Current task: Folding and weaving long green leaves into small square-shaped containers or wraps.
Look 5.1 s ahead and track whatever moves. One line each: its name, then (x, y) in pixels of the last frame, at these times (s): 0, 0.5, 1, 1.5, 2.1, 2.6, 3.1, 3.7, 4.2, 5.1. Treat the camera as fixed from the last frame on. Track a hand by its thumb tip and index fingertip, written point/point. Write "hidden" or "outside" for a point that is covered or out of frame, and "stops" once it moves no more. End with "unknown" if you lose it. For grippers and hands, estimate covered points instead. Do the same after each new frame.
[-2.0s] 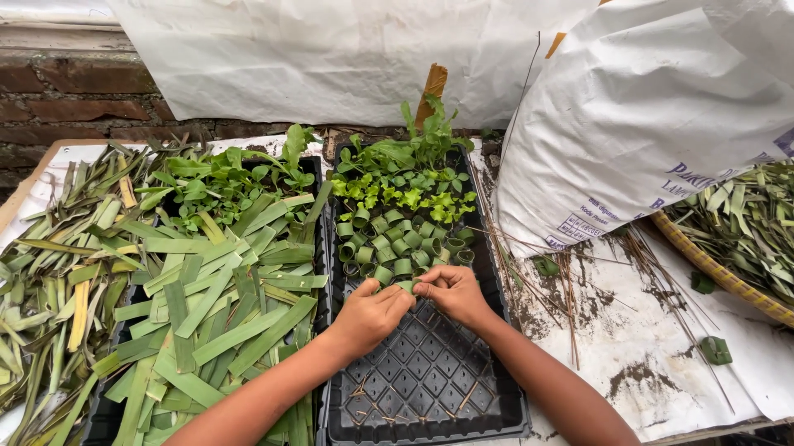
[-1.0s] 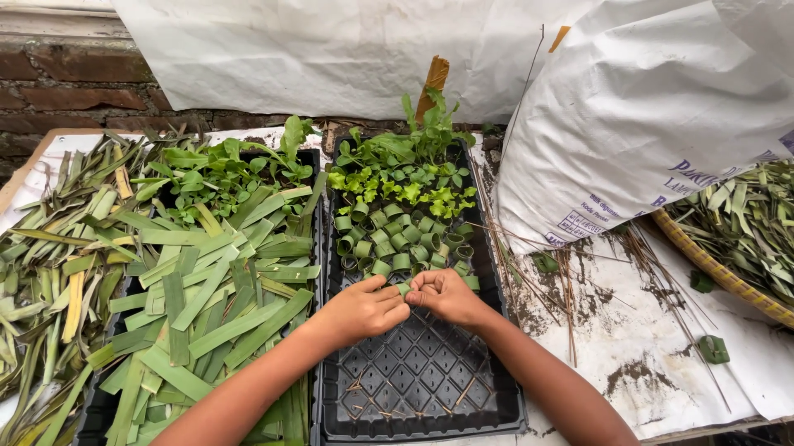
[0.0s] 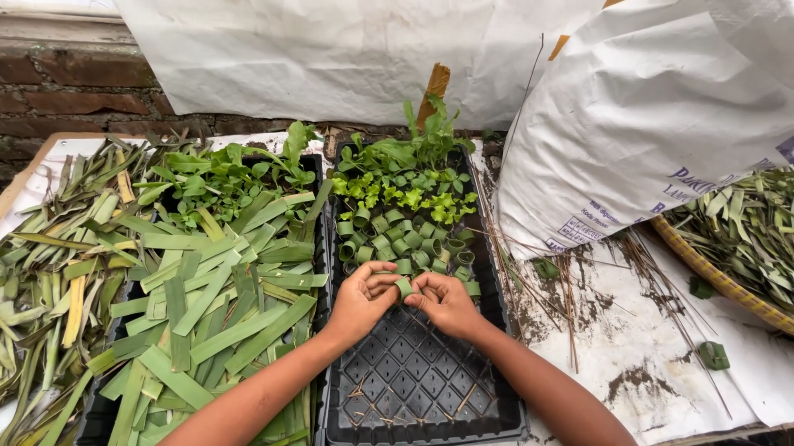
left hand: (399, 287)/(394, 267) (396, 280)/(395, 252) (401, 291)/(408, 258) (400, 290)/(392, 261) (406, 297)/(395, 264) (409, 301)/(402, 264) (407, 300)/(398, 257) (403, 292)/(394, 257) (406, 298)/(400, 263) (398, 283)/(388, 253)
right hand: (405, 298)/(410, 297) (407, 298)/(412, 295) (406, 303)/(410, 300) (410, 292)/(414, 292) (409, 294)/(415, 299) (410, 301)/(414, 303) (409, 295)/(416, 298) (431, 277)/(432, 288) (436, 277)/(448, 251) (409, 291)/(410, 280)

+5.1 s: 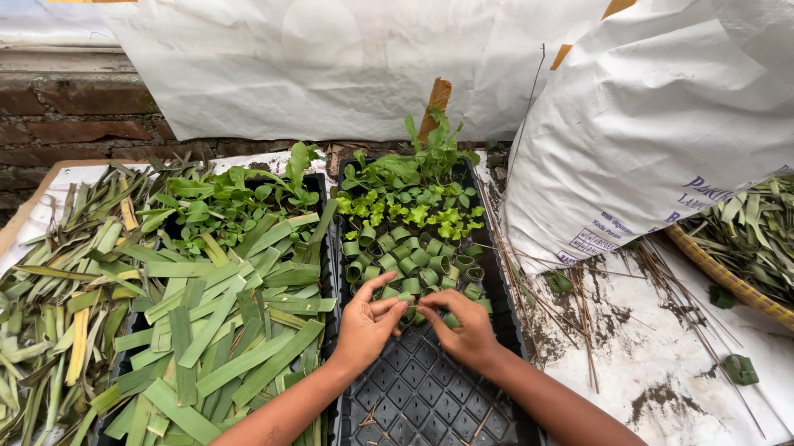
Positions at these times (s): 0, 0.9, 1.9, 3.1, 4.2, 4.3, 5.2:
left hand: (407, 305)/(396, 273) (407, 310)/(402, 293) (412, 316)/(408, 297) (410, 316)/(392, 271) (409, 312)/(404, 296) (409, 312)/(405, 296) (411, 315)/(394, 281)
right hand: (419, 313)/(419, 302) (418, 320)/(434, 316) (421, 322)/(443, 320) (422, 312)/(437, 304) (423, 310)/(444, 297) (421, 311)/(444, 297) (421, 308)/(432, 301)

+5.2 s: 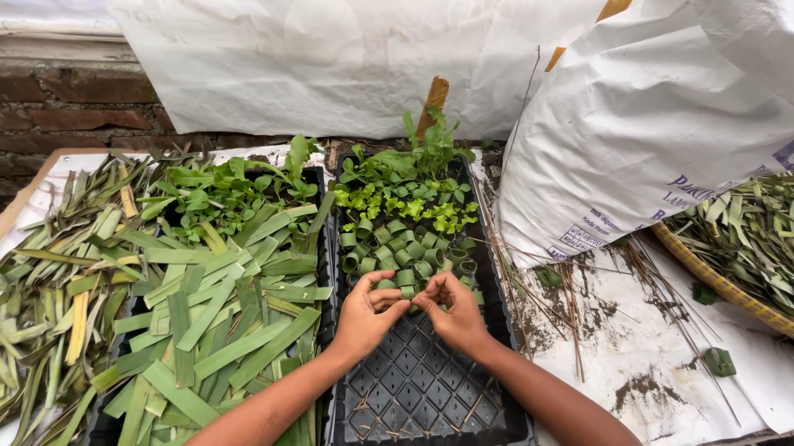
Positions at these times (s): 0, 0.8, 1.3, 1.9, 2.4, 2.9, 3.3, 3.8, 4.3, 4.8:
small rolled green leaf ring: (412, 305) (379, 312) (359, 317) stops
long green leaf strip: (292, 266) (292, 266) (292, 266) (310, 262) (324, 270) (323, 263) stops
left hand: (406, 304)/(391, 272) (390, 286)/(394, 277) (240, 276)/(268, 265) (278, 257)/(288, 240) (277, 320)/(299, 259) (242, 292)/(260, 250) (228, 264)/(229, 219) (291, 320)/(268, 290) (243, 298)/(249, 274) (311, 374)/(294, 298)

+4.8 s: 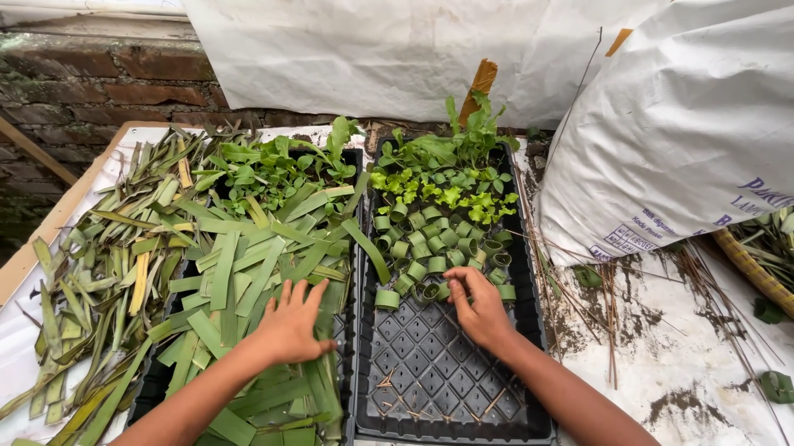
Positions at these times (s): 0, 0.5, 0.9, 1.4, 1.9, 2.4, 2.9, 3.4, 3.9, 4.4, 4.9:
green leaf strip: hidden hidden hidden hidden hidden (405, 277) (454, 285) (436, 288) (444, 275) (447, 285) (442, 294)
left hand: (337, 350)/(326, 277) (275, 272)/(298, 226) (290, 257)/(259, 217) (307, 299)/(274, 274) (310, 314)/(336, 300) (414, 271)/(420, 256) (446, 303)/(450, 268) (429, 280)/(441, 252) (423, 291)/(432, 254) (448, 301)/(451, 297) (441, 304)/(433, 253)
right hand: (453, 286)/(443, 279) (455, 282)/(446, 278) (457, 282)/(447, 278) (456, 282)/(446, 278) (455, 282)/(445, 279) (467, 286)/(457, 288) (468, 266)/(469, 261) (440, 304)/(433, 297) (451, 282)/(439, 270) (457, 277)/(454, 269) (448, 287)/(444, 279)

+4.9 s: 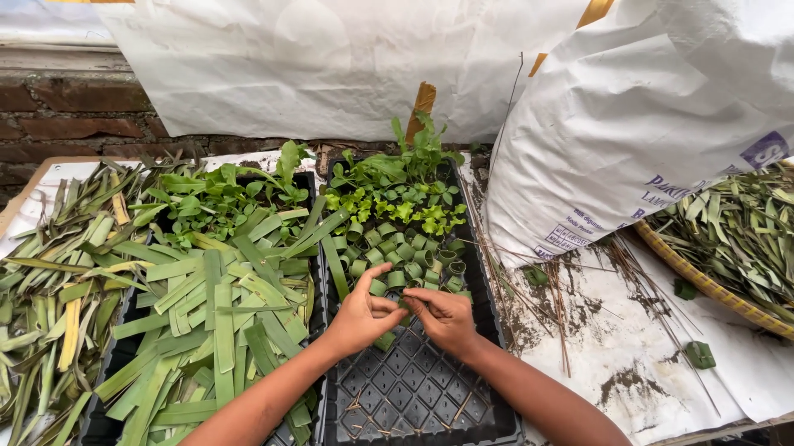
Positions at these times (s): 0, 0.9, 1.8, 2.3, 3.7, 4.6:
left hand: (403, 315)/(391, 266) (392, 304)/(392, 283) (394, 299)/(387, 263) (384, 290)/(373, 257) (383, 288)/(393, 274) (388, 295)/(396, 281)
right hand: (407, 297)/(403, 290) (402, 314)/(386, 320) (402, 295)/(404, 296) (395, 314)/(409, 304) (397, 304)/(397, 298) (403, 308)/(401, 307)

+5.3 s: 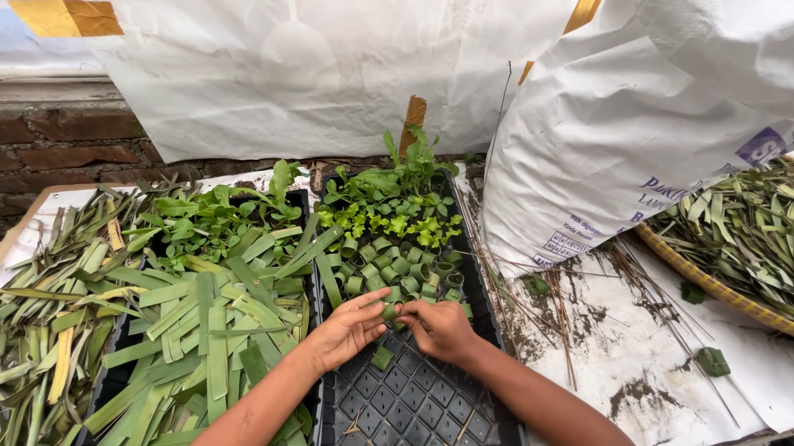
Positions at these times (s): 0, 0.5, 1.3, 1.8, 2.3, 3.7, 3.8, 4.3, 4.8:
green leaf strip: (392, 310) (394, 303) (385, 310) (390, 317) (391, 311) (375, 301) (375, 302) (385, 309) (392, 322)
left hand: (383, 309)/(391, 290) (397, 317)/(390, 287) (386, 312)/(374, 283) (386, 314)/(382, 277) (386, 310)/(373, 274) (374, 303)/(356, 270) (376, 304)/(360, 272) (386, 315)/(379, 281) (384, 320)/(365, 270)
right hand: (401, 317)/(399, 313) (400, 315)/(406, 319) (395, 321)/(400, 320) (399, 325)/(384, 310) (398, 315)/(394, 294) (410, 368)/(402, 357) (439, 369)/(421, 374) (397, 341)/(380, 338) (404, 323)/(416, 315)

